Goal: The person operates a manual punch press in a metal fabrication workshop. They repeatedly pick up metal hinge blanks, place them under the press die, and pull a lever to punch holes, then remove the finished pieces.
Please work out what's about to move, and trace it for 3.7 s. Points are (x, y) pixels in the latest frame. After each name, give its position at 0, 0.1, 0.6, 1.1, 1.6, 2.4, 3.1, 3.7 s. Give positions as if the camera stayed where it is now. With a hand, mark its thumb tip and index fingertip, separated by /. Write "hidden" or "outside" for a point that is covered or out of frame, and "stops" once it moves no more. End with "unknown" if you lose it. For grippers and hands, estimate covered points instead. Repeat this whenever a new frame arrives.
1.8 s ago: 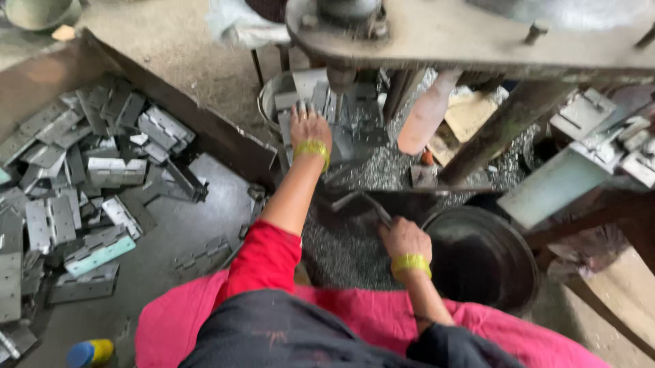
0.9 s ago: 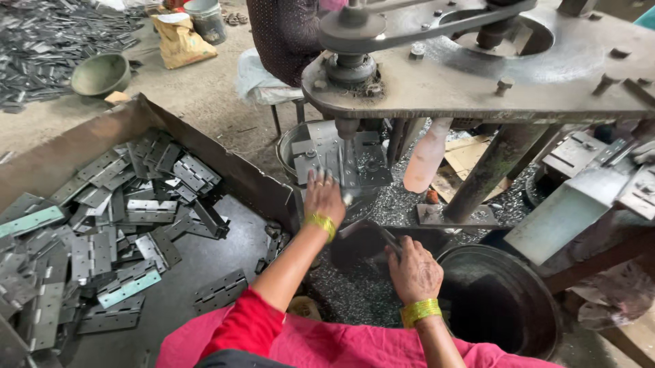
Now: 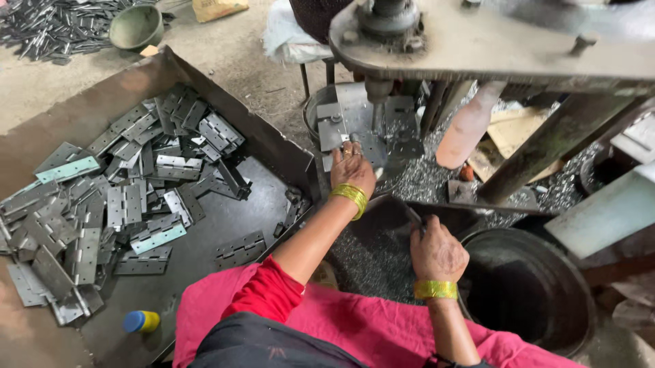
steel butt hinge: (366, 149) (368, 155) (368, 144) (367, 138) (363, 127) (364, 115) (355, 115) (355, 115)
steel butt hinge: (241, 250) (241, 250) (241, 250) (241, 250) (241, 250) (241, 250) (241, 250) (255, 219)
left hand: (375, 165)/(362, 148) (374, 175)/(363, 158) (375, 158)/(364, 142) (371, 155)/(363, 143) (365, 142)/(357, 128) (363, 131)/(356, 115) (317, 172)/(319, 162) (253, 220)/(241, 203)
right hand: (415, 225)/(428, 226) (411, 229)/(426, 228) (417, 236)/(435, 238) (421, 230)/(440, 238) (413, 230)/(434, 239) (412, 230)/(433, 236) (421, 217)/(433, 218) (418, 223)/(430, 223)

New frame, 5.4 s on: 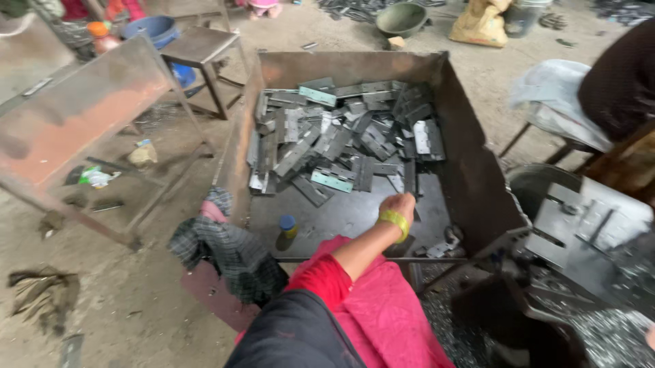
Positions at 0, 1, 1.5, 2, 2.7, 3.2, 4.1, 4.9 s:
bent metal press lever: hidden (580, 338) (576, 365) (583, 360) (554, 365) (558, 365) (567, 351) (557, 360)
steel butt hinge: (604, 225) (604, 225) (604, 225) (604, 225) (603, 203) (603, 194) hidden hidden
steel butt hinge: hidden (575, 254) (579, 258) (580, 255) (580, 239) (592, 232) (607, 261) (573, 257)
left hand: (406, 207)/(407, 209) (567, 279)/(556, 277) (566, 282)/(559, 279) (570, 276)/(563, 279) (570, 265)/(559, 271) (577, 252)/(568, 252) (585, 285)/(604, 283) (569, 271)/(567, 260)

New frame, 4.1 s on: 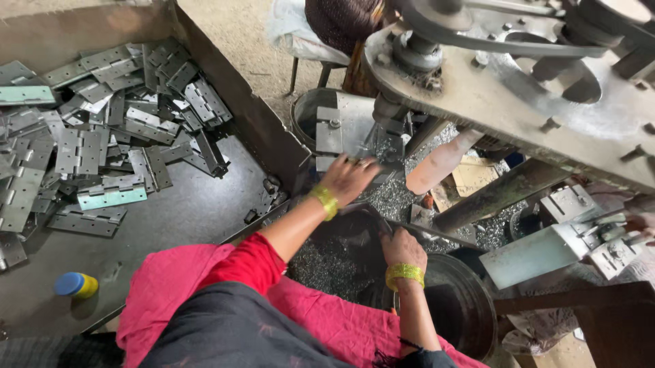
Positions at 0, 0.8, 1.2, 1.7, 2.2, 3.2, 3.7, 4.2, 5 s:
bent metal press lever: (381, 222) (378, 232) (378, 233) (376, 237) (376, 234) (383, 228) (391, 239) (390, 228) (382, 231)
steel butt hinge: (375, 148) (358, 154) (358, 154) (358, 154) (353, 142) (355, 123) (350, 121) (353, 126) (353, 126)
steel butt hinge: hidden hidden hidden hidden hidden hidden hidden (198, 150) (223, 196)
left hand: (370, 173)/(379, 165) (360, 167)/(356, 159) (357, 180)/(354, 172) (360, 177)/(358, 173) (353, 153)/(350, 158) (356, 141)/(352, 143) (351, 141)/(350, 141) (222, 155)/(193, 137) (231, 195)/(227, 180)
right hand: (382, 233)/(396, 238) (381, 239)/(392, 248) (377, 239)/(389, 252) (373, 241)/(386, 254) (373, 243)/(386, 256) (379, 237)/(394, 251) (388, 247)/(404, 255) (400, 235)/(405, 228) (386, 240)/(394, 235)

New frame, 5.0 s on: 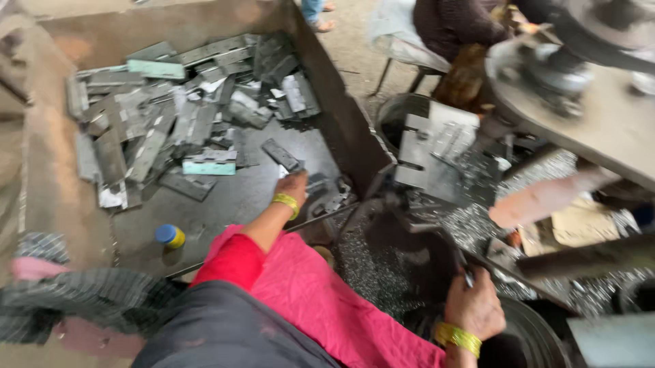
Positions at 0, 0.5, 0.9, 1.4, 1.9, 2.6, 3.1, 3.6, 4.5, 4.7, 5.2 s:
bent metal press lever: (458, 261) (453, 257) (451, 248) (451, 245) (452, 241) (451, 244) (439, 260) (439, 260) (440, 261) (449, 254) (447, 251)
steel butt hinge: (450, 144) (450, 144) (450, 144) (450, 144) (450, 144) (450, 144) (450, 144) (452, 129) hidden hidden hidden
steel butt hinge: (299, 186) (439, 181) (444, 174) (445, 173) (440, 176) (439, 173) (439, 170) (440, 160) (442, 144) (446, 142) (437, 167)
left hand: (306, 186)/(306, 171) (426, 173)/(432, 162) (440, 192)/(434, 181) (448, 193)/(442, 173) (440, 197)/(430, 177) (434, 190)/(431, 169) (437, 193)/(433, 171) (425, 140)/(435, 128) (445, 154)/(439, 141) (439, 160)/(437, 141) (429, 194)/(430, 170)
right hand: (461, 272)/(472, 268) (454, 275)/(467, 267) (456, 263)/(465, 264) (456, 258)/(465, 262) (457, 253)/(465, 256) (444, 258)/(458, 273) (439, 260)/(452, 278) (437, 266)/(445, 283) (439, 270)/(447, 288) (442, 267)/(453, 282) (446, 253)/(457, 269)

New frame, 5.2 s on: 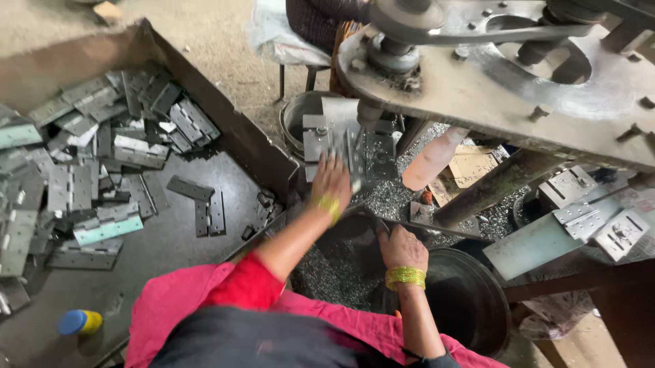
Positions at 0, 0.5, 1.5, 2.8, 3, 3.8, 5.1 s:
bent metal press lever: (382, 225) (377, 233) (379, 225) (381, 230) (375, 241) (374, 237) hidden
steel butt hinge: (348, 151) (358, 149) (350, 162) (341, 139) (346, 137) (346, 128) (336, 129)
folded steel butt hinge: (190, 188) (190, 188) (190, 188) (190, 188) (190, 188) (190, 188) (180, 218)
steel butt hinge: (210, 215) (210, 215) (210, 215) (210, 215) (210, 215) (210, 215) (232, 194)
left hand: (349, 178)/(343, 156) (373, 150)/(369, 150) (350, 169)/(346, 163) (331, 137)/(327, 144) (368, 154)/(378, 153) (340, 146)/(337, 135) (204, 203)/(204, 201)
right hand: (381, 227)/(395, 238) (380, 245)/(389, 243) (380, 232)/(395, 239) (376, 237)/(393, 246) (372, 243)/(385, 252) (372, 243)/(386, 256) unknown

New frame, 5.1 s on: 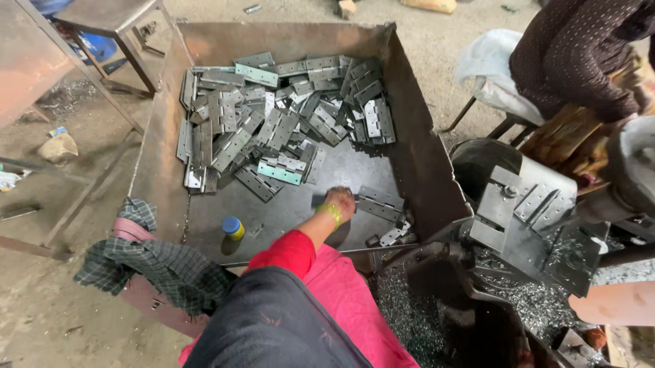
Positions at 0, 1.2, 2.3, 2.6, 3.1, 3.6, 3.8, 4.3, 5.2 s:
bent metal press lever: hidden (532, 339) (510, 326) (508, 323) (498, 330) (490, 335) (501, 328) (509, 322) (504, 323)
steel butt hinge: (539, 206) (539, 206) (539, 206) (539, 206) (537, 201) (547, 187) (549, 181) hidden hidden
folded steel butt hinge: (330, 200) (465, 308) (519, 245) (522, 240) (522, 238) (524, 220) (525, 217) (532, 205) (548, 242)
left hand: (351, 196)/(350, 194) (457, 315)/(454, 277) (499, 266)/(501, 257) (493, 262)/(495, 254) (503, 263)/(495, 256) (512, 239)/(505, 232) (500, 236)/(494, 233) (519, 222)/(510, 218) (550, 260)/(566, 249)

